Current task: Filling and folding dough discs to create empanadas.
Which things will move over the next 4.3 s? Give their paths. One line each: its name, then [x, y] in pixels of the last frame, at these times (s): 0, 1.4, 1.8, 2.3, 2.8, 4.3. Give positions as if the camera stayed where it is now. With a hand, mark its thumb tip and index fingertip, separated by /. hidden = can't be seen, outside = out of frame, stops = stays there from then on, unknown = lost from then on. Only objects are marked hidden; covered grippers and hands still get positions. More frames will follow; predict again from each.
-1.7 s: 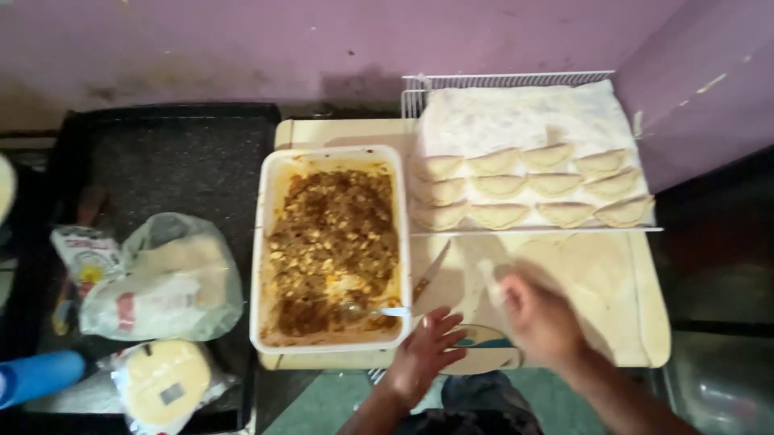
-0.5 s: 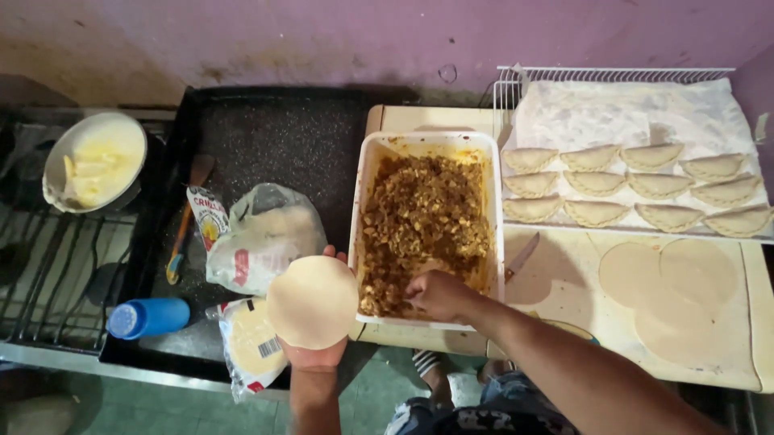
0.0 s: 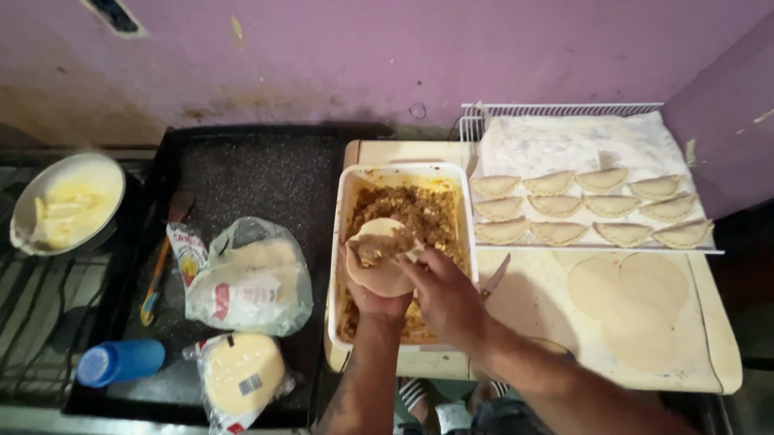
round dough disc (empanada wrapper): [382, 257] [315, 286] [311, 293] [355, 277] [354, 283] [324, 290]
metal spoon: [397, 251] [410, 291] [416, 322] [375, 273] [372, 274] [400, 279]
left hand: [346, 243]/[368, 235] [272, 281]/[293, 254] [266, 289]/[288, 258] [311, 269]/[341, 239] [317, 268]/[345, 238] [280, 283]/[316, 255]
right hand: [417, 286]/[397, 264] [430, 305]/[419, 295] [418, 319]/[407, 318] [406, 306]/[381, 279] [409, 310]/[385, 284] [419, 296]/[407, 286]

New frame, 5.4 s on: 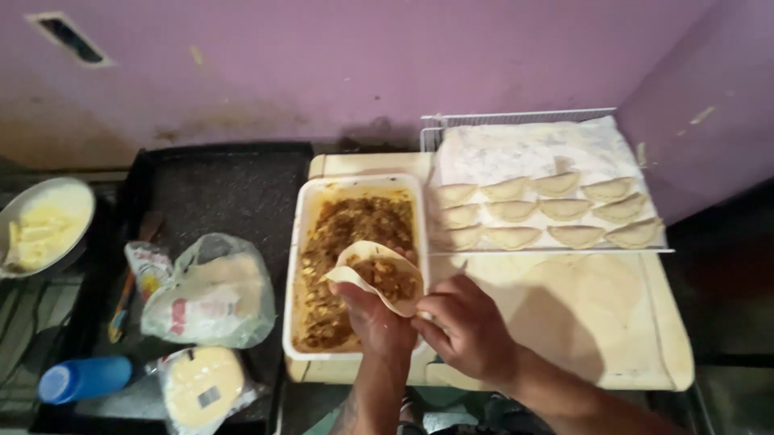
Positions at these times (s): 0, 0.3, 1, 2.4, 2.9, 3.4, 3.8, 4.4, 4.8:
round dough disc (empanada wrapper): [379, 275] [465, 261] [581, 238] [626, 252] [623, 286] [624, 307] [605, 282] [606, 253] [595, 214]
metal spoon: [396, 323] [409, 332] stops
left hand: [344, 287]/[384, 261] [494, 263]/[449, 234] [601, 244]/[579, 218] [638, 273]/[629, 255] [638, 305]/[601, 283] [625, 317]/[604, 299] [614, 286]/[594, 249] [632, 278]/[601, 228] [635, 245]/[618, 217]
right hand: [417, 319]/[424, 306] [526, 306]/[521, 293] [628, 269]/[619, 276] [664, 268]/[653, 281] [647, 283]/[663, 288] [628, 275]/[648, 286] [634, 271]/[609, 214] [641, 277]/[616, 225] [641, 259]/[641, 195]

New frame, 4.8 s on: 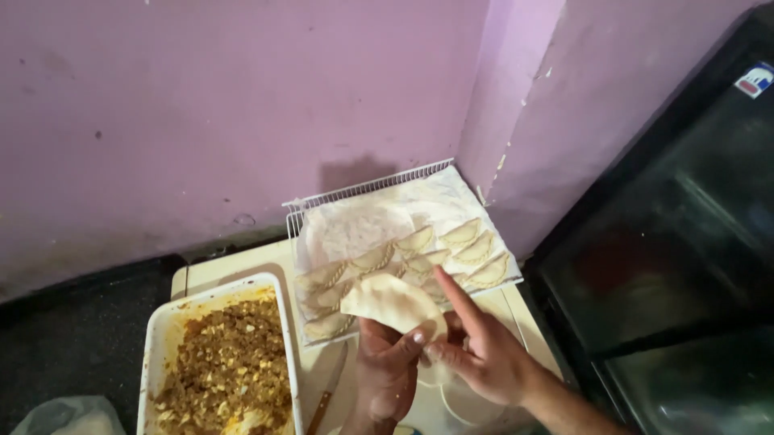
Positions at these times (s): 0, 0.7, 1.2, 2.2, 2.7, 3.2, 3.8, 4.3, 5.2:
round dough disc (empanada wrapper): [393, 303] [359, 324] [352, 338] [372, 323] [404, 310] [435, 298] [443, 323] [435, 333] [436, 333]
left hand: [429, 327]/[420, 296] [384, 381]/[376, 313] [370, 399]/[371, 323] [356, 415]/[361, 335] unknown
right hand: [429, 346]/[434, 270] [386, 388]/[393, 379] [375, 408]/[383, 397] [406, 359]/[417, 338] unknown

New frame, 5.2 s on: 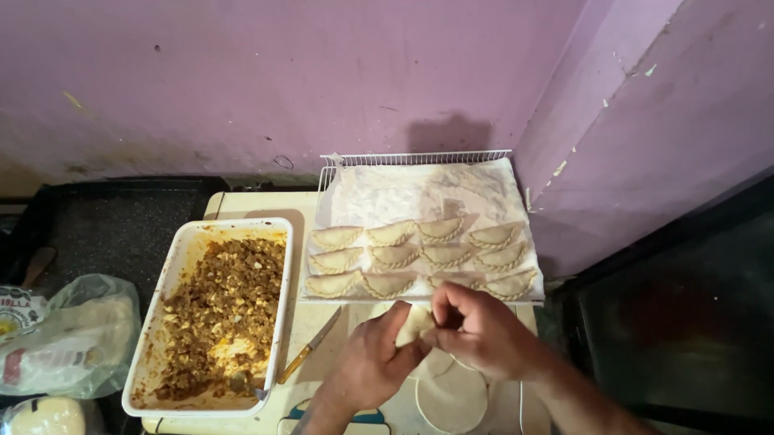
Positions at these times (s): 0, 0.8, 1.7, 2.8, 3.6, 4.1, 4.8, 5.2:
round dough disc (empanada wrapper): [416, 327] [429, 320] [435, 292] [342, 215] stops
round dough disc (empanada wrapper): hidden hidden hidden hidden [490, 317] [238, 408] [30, 394] [84, 381]
metal spoon: [253, 389] [253, 389] [253, 389] [253, 389] [253, 389] [253, 389] [196, 374] [194, 369]
left hand: [428, 338]/[406, 335] [445, 328]/[422, 331] [442, 292]/[422, 259] [376, 366]/[360, 346] [429, 401]/[417, 366] [206, 382]/[275, 352] outside/[56, 310] [63, 372]/[101, 336]
right hand: [423, 336]/[447, 324] [435, 313]/[452, 309] [435, 297]/[437, 290] [418, 285]/[433, 298] [489, 332]/[491, 330] [331, 364]/[337, 359] [207, 395]/[196, 411] [199, 369]/[203, 368]

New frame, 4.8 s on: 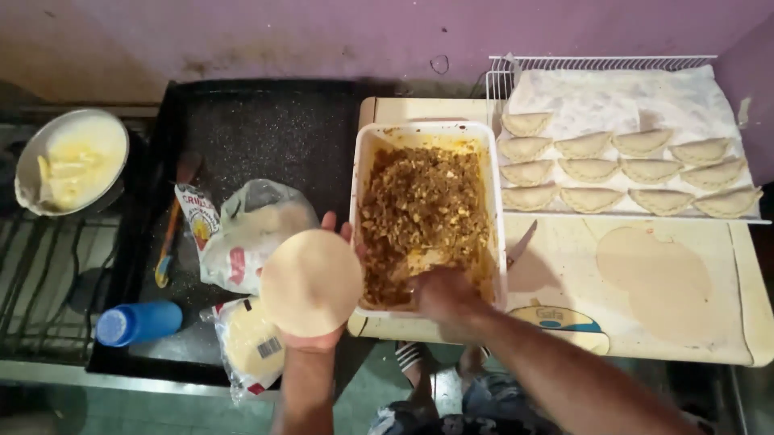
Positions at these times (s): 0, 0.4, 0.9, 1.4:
round dough disc (empanada wrapper): [311, 283] [315, 279] [387, 251] [332, 262]
metal spoon: [409, 278] [419, 272] [413, 245] [412, 279]
left hand: [259, 245]/[304, 201] [280, 271]/[313, 237] [350, 230]/[399, 210] [292, 247]/[323, 223]
right hand: [417, 299]/[414, 313] [423, 273]/[417, 272] [439, 284]/[418, 258] [419, 286]/[413, 293]

